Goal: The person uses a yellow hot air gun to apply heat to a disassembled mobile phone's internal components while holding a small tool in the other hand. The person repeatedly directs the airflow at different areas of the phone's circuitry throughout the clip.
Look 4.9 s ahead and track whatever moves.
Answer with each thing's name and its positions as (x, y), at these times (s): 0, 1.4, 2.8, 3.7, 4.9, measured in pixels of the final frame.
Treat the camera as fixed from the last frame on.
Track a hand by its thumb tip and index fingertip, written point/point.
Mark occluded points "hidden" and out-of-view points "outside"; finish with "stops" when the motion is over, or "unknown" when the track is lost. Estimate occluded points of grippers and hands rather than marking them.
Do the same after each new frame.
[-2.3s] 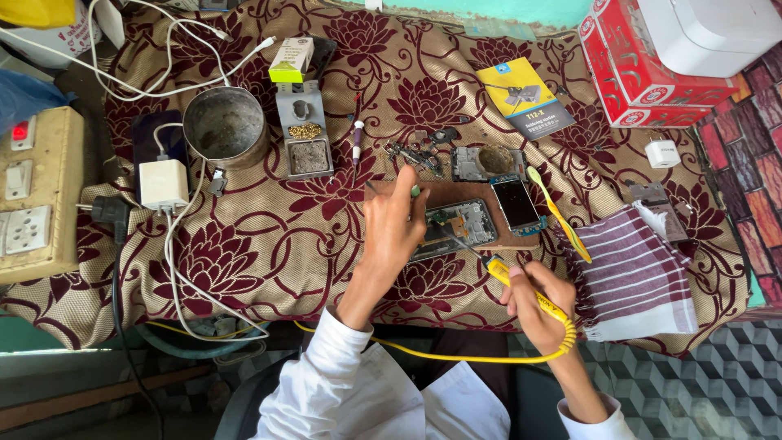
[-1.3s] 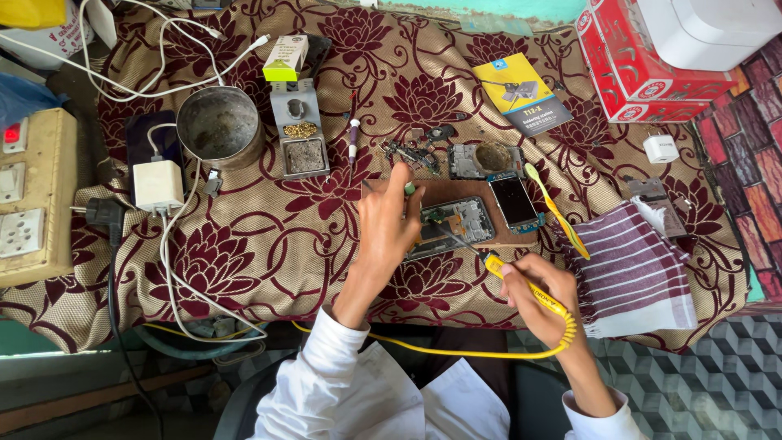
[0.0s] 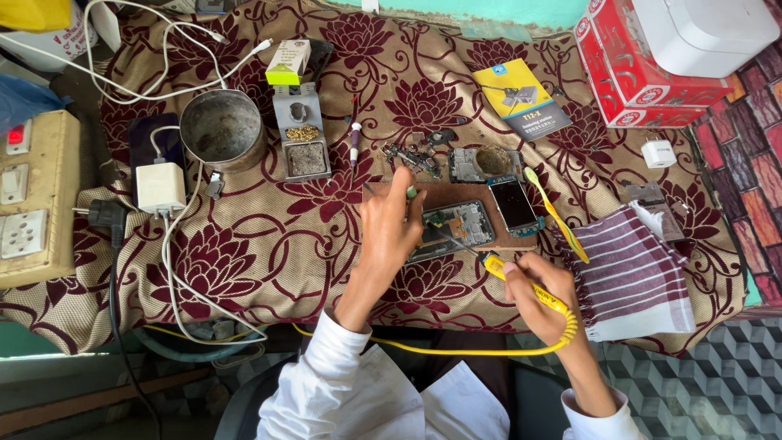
right hand: (509, 270)/(514, 287) (500, 283)/(499, 278) (507, 273)/(507, 283) (499, 281)/(503, 280) (504, 273)/(509, 282)

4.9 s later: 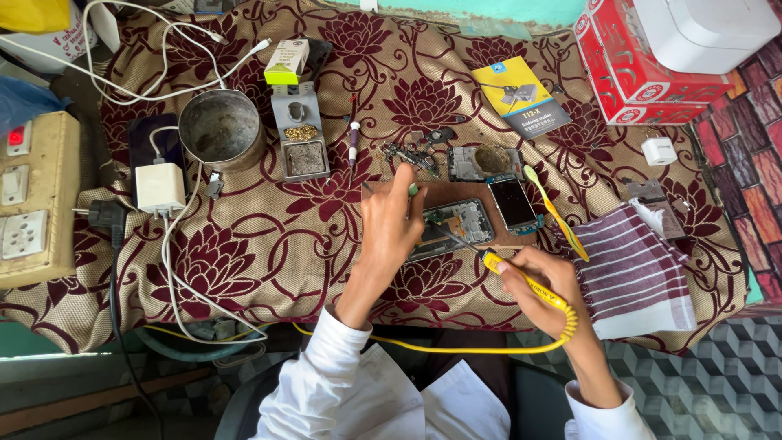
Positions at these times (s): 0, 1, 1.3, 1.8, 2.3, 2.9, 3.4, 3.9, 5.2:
yellow soldering iron: (496, 263) (500, 261) (498, 262) (499, 261) (501, 264) (525, 266) (511, 275) (509, 271) (505, 267)
right hand: (504, 271)/(509, 279) (511, 263)/(515, 279) (506, 267)/(509, 278) (509, 263)/(514, 279) (507, 269)/(510, 279) (536, 275)/(534, 264) (523, 294)/(522, 273) (526, 278)/(525, 287) (523, 269)/(523, 287)

